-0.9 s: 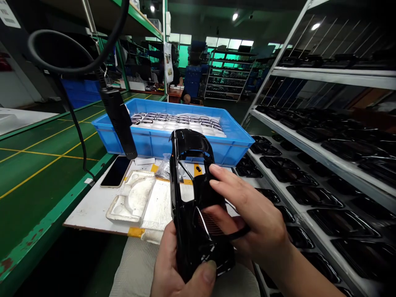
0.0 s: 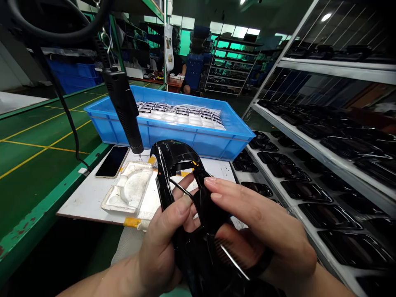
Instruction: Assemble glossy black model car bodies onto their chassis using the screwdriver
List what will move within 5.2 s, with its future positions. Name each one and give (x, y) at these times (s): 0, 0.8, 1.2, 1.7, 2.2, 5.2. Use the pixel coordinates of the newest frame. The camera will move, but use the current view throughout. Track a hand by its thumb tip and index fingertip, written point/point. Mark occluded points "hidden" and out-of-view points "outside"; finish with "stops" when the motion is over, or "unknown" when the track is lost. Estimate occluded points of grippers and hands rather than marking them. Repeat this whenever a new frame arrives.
glossy black model car body: (197, 221) (194, 229) (189, 228) (174, 219) (166, 218) (183, 186)
left hand: (190, 191)/(206, 179) (182, 213)/(198, 205) (163, 204)/(187, 186) (146, 184)/(181, 176) (134, 191)/(183, 171) (105, 159)/(118, 149)
right hand: (218, 226)/(211, 200) (217, 240)/(210, 208) (205, 265)/(209, 204) (209, 292)/(197, 269) outside/(196, 243) (201, 215)/(190, 204)

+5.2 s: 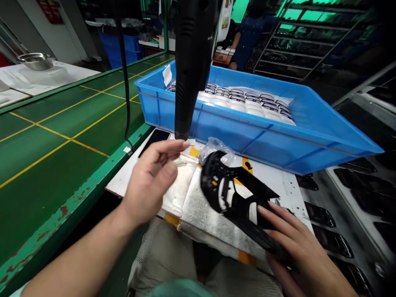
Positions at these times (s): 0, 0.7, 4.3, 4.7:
glossy black model car body: (243, 202) (221, 198) (222, 201) (221, 202)
left hand: (174, 161)/(184, 144) (189, 185)/(200, 171) (219, 189)/(214, 194) (217, 188)/(212, 189)
right hand: (271, 253)/(259, 235) (211, 120)/(201, 130) unknown

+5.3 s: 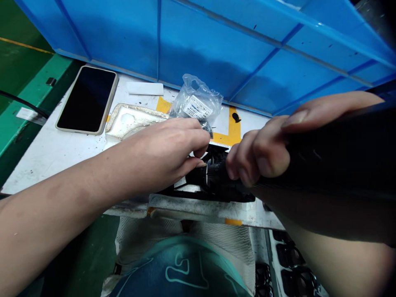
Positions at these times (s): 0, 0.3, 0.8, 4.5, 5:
glossy black model car body: (207, 180) (207, 180) (207, 180) (217, 186) (217, 186)
left hand: (202, 159)/(197, 160) (201, 158)/(197, 159) (201, 159)/(197, 159) (141, 97)/(139, 95) (143, 100)/(140, 96)

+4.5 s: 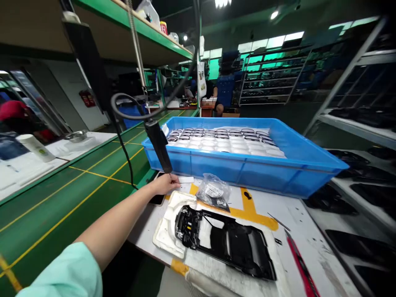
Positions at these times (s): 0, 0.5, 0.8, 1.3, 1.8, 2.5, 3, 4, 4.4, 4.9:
glossy black model car body: (223, 241) (223, 241) (223, 241) (227, 241) (225, 202) (214, 227) (204, 228) stops
black-framed model car window: hidden hidden hidden hidden (235, 245) (338, 295) outside outside outside outside
red utility knife: (301, 266) (301, 266) (301, 266) (301, 266) (301, 266) (301, 266) (301, 266) (331, 289) outside outside
left hand: (184, 187)/(183, 185) (185, 188)/(183, 185) (155, 191)/(153, 187) (222, 275)/(229, 216) (214, 231)/(207, 180) (216, 246)/(216, 205) outside/(283, 285) outside/(248, 242) outside/(261, 251) outside/(289, 273)

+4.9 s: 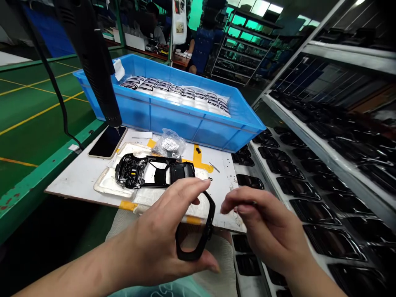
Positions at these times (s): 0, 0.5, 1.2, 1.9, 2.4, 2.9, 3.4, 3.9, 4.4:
black-framed model car window: (196, 225) (197, 240) (194, 238) (194, 243) (192, 245) (191, 250) (189, 249) (187, 253) (172, 250)
red utility knife: (246, 205) (228, 212) (221, 221) (222, 218) (221, 227) (220, 224) (218, 228) (216, 233) (268, 240)
left hand: (211, 260)/(213, 183) outside/(225, 195) (218, 294)/(221, 197) outside/(217, 200) outside/(214, 201) outside/(208, 201) outside/(208, 205) outside/(210, 212) (153, 288)/(214, 212)
right hand: (240, 207)/(231, 202) (226, 238)/(225, 219) (217, 235)/(226, 230) (215, 246)/(219, 223) (211, 249)/(222, 231) (211, 259)/(218, 229) (207, 255)/(221, 233) (201, 272)/(220, 237) (232, 239)/(230, 221)

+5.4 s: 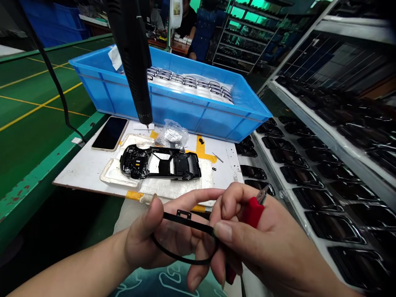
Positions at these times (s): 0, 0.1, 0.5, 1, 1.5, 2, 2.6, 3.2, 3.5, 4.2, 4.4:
black-framed model car window: (184, 238) (185, 238) (186, 235) (187, 232) (190, 235) (181, 220) (203, 200) (193, 203) (197, 202) (197, 206) (200, 209)
red utility knife: (250, 219) (249, 217) (248, 216) (247, 213) (249, 203) (251, 206) (244, 210) (250, 209) (220, 214) (215, 217) (220, 219)
left hand: (153, 190)/(232, 200) (158, 202)/(232, 200) (160, 196)/(230, 198) (161, 185)/(226, 195) (162, 194)/(227, 197) (153, 220)/(213, 194) (207, 271)/(191, 173) (213, 226)/(205, 176) (201, 212)/(205, 166) (207, 227)/(207, 175) (214, 235)/(210, 178)
right hand: (214, 223)/(225, 217) (212, 221)/(224, 218) (211, 213)/(221, 216) (210, 214)/(221, 215) (219, 193)/(215, 206) (233, 195)/(216, 197) (214, 200)/(208, 201) (226, 212)/(224, 189) (217, 215)/(207, 206) (209, 234)/(217, 226) (209, 243)/(218, 226)

